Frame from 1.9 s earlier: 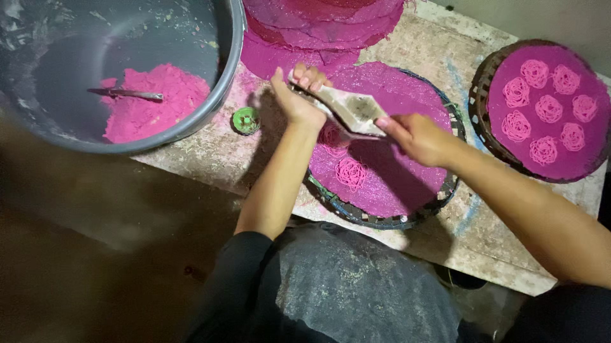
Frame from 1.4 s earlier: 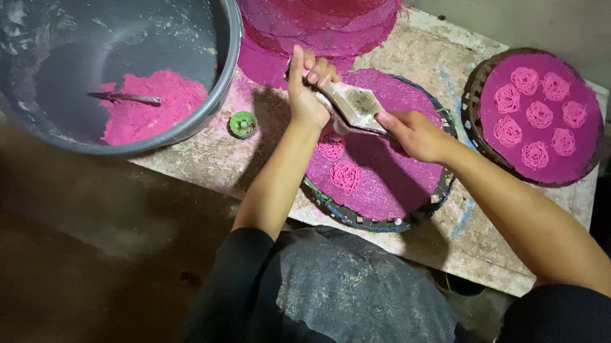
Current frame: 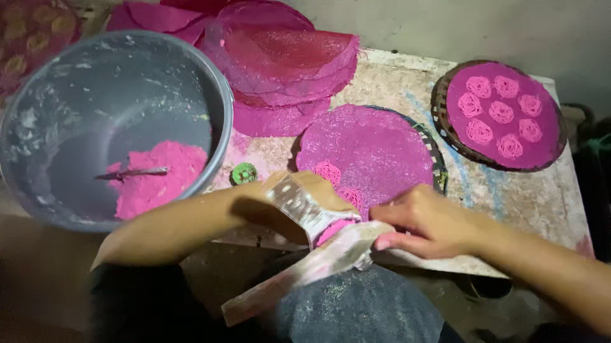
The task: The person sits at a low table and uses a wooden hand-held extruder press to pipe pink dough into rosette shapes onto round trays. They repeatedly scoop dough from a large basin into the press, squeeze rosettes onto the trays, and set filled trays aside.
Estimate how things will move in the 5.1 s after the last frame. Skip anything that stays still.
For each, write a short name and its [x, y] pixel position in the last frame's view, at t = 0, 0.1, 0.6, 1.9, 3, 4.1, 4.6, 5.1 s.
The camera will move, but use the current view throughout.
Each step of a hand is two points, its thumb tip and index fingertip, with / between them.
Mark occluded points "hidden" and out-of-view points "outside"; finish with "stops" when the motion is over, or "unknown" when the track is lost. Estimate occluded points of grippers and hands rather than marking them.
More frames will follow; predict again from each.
wooden hand-held dough press: [327, 238] [324, 235] [358, 204] [236, 209] [175, 183] [64, 156] [7, 161] outside
metal dough knife: [132, 173] [132, 173] [132, 173] [132, 173] [132, 173] [132, 173] [115, 157] [123, 151]
pink dough rosette: [349, 198] [349, 198] [349, 198] [349, 198] [348, 177] hidden hidden hidden
pink dough rosette: [327, 173] [327, 173] [327, 173] [327, 173] [305, 158] hidden hidden hidden
left hand: [328, 236]/[346, 223] [302, 212]/[318, 204] [329, 226]/[344, 228] [263, 237]/[266, 232] [190, 226]/[196, 221] [85, 180]/[53, 152] [32, 164]/outside [17, 158]/outside
right hand: [379, 252]/[393, 228] [388, 269]/[400, 253] [433, 195]/[440, 176] [503, 179]/[505, 180] [342, 176]/[345, 168] [32, 201]/[21, 183] [148, 163]/[143, 155] [151, 158]/[157, 158]

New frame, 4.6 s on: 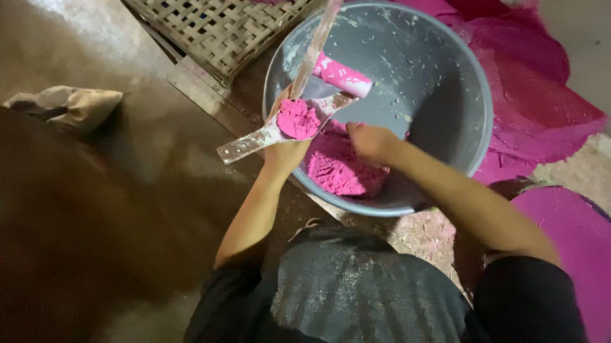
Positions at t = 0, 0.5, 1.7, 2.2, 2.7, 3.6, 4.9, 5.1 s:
wooden hand-held dough press: [305, 107] [302, 101] [352, 127] [326, 69] [328, 71] [353, 114] [345, 112] [304, 87]
metal dough knife: [338, 126] [349, 126] [370, 138] [362, 150] [373, 132] hidden [362, 130] [371, 101]
left hand: [318, 117]/[295, 84] [320, 111]/[297, 75] [327, 134]/[336, 108] [333, 89]/[319, 60] [324, 94]/[307, 45] [357, 138]/[360, 98] [339, 128]/[332, 88] [323, 106]/[308, 78]
right hand: [358, 145]/[354, 133] [364, 143]/[366, 144] [390, 155]/[382, 142] [380, 170]/[372, 143] [399, 147]/[387, 129] [386, 138]/[386, 129] [387, 143]/[380, 129] [414, 136]/[409, 116]

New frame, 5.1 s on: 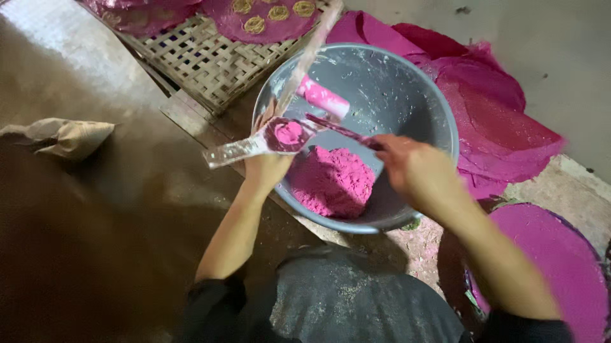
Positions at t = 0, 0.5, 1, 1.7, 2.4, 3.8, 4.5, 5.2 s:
wooden hand-held dough press: [290, 122] [270, 89] [494, 241] outside [594, 310] [558, 287] [595, 285] [574, 251]
metal dough knife: [346, 132] [328, 158] [333, 169] [340, 184] stops
left hand: [307, 137]/[293, 114] [287, 114]/[282, 103] [436, 258]/[447, 229] outside/[603, 319] [562, 231]/[577, 232] [501, 241]/[509, 253] [548, 193]/[590, 212] [529, 175]/[541, 186]
right hand: [383, 160]/[378, 144] [354, 182]/[343, 165] outside outside outside outside/[582, 325] outside/[575, 327] [610, 281]/[576, 296]

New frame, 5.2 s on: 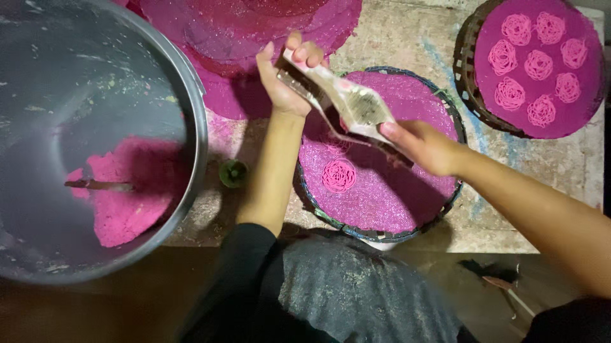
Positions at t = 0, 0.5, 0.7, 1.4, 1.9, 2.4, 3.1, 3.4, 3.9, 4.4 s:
wooden hand-held dough press: [353, 110] [361, 103] [366, 98] [406, 94] [376, 74] [375, 65] [389, 60] [410, 61] [392, 128] [393, 122]
left hand: [270, 47]/[291, 54] [292, 42]/[321, 43] [317, 79]/[335, 84] [334, 109]/[337, 79] outside/[321, 13] outside/[320, 12] [348, 27]/[377, 64] [347, 47]/[351, 46] [318, 55]/[339, 79] [317, 49]/[339, 75]
right hand: [387, 125]/[385, 148] [399, 119]/[392, 139] [402, 117]/[395, 135] [444, 125]/[416, 133] [410, 88]/[410, 108] [405, 81]/[401, 101] [423, 77]/[418, 100] [437, 83]/[429, 106] [425, 144]/[421, 159] [422, 143]/[420, 144]

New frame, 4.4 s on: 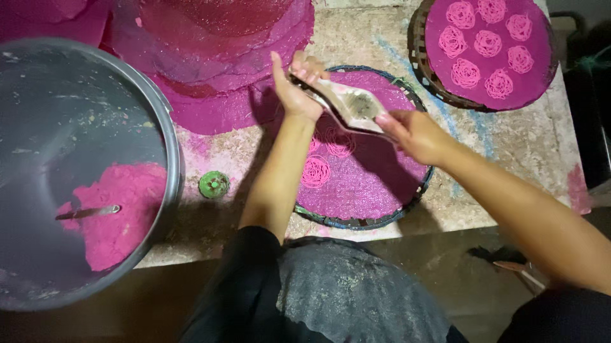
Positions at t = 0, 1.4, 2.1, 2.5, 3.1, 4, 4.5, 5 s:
wooden hand-held dough press: [351, 107] [287, 170] [50, 240] outside outside outside outside outside
metal dough knife: [88, 212] [88, 212] hidden hidden hidden [19, 199] outside outside
left hand: [270, 51]/[294, 72] [324, 198]/[326, 168] [4, 279]/[24, 257] outside outside outside [9, 218]/[2, 194] outside
right hand: [379, 120]/[383, 125] [353, 197]/[352, 143] [114, 205]/[94, 183] [65, 178]/[69, 157] [80, 171]/[97, 168] [18, 201]/[25, 198] outside outside

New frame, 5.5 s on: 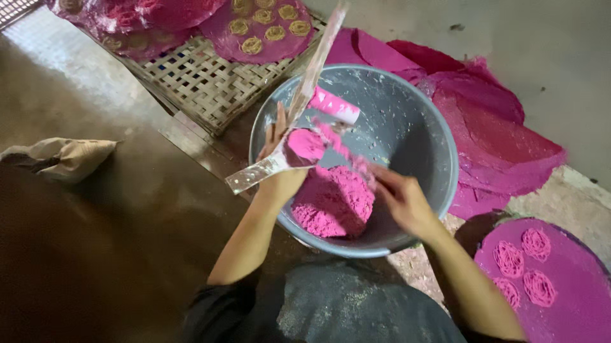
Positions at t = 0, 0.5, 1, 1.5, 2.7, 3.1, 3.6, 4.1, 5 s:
wooden hand-held dough press: [305, 131] [330, 162] [315, 161] [288, 141] [327, 210] [352, 197] outside outside outside
metal dough knife: [348, 155] [357, 177] [346, 169] [334, 152] hidden hidden [332, 214] stops
round dark-rimmed tray with pink mesh liner: [549, 286] [549, 286] [549, 286] [549, 286] [549, 286] [549, 286] [549, 286] [545, 327] [566, 338]
left hand: [312, 152]/[298, 119] [316, 165]/[312, 130] [316, 180]/[317, 157] [306, 155]/[296, 125] [336, 232]/[345, 202] [333, 222]/[345, 179] [428, 297]/[433, 261] [451, 269]/[459, 241] [547, 267]/[566, 266]
right hand: [371, 187]/[363, 165] [378, 182]/[379, 181] [398, 181]/[394, 172] [372, 179]/[364, 160] [361, 229]/[363, 202] [379, 244]/[373, 176] outside outside outside

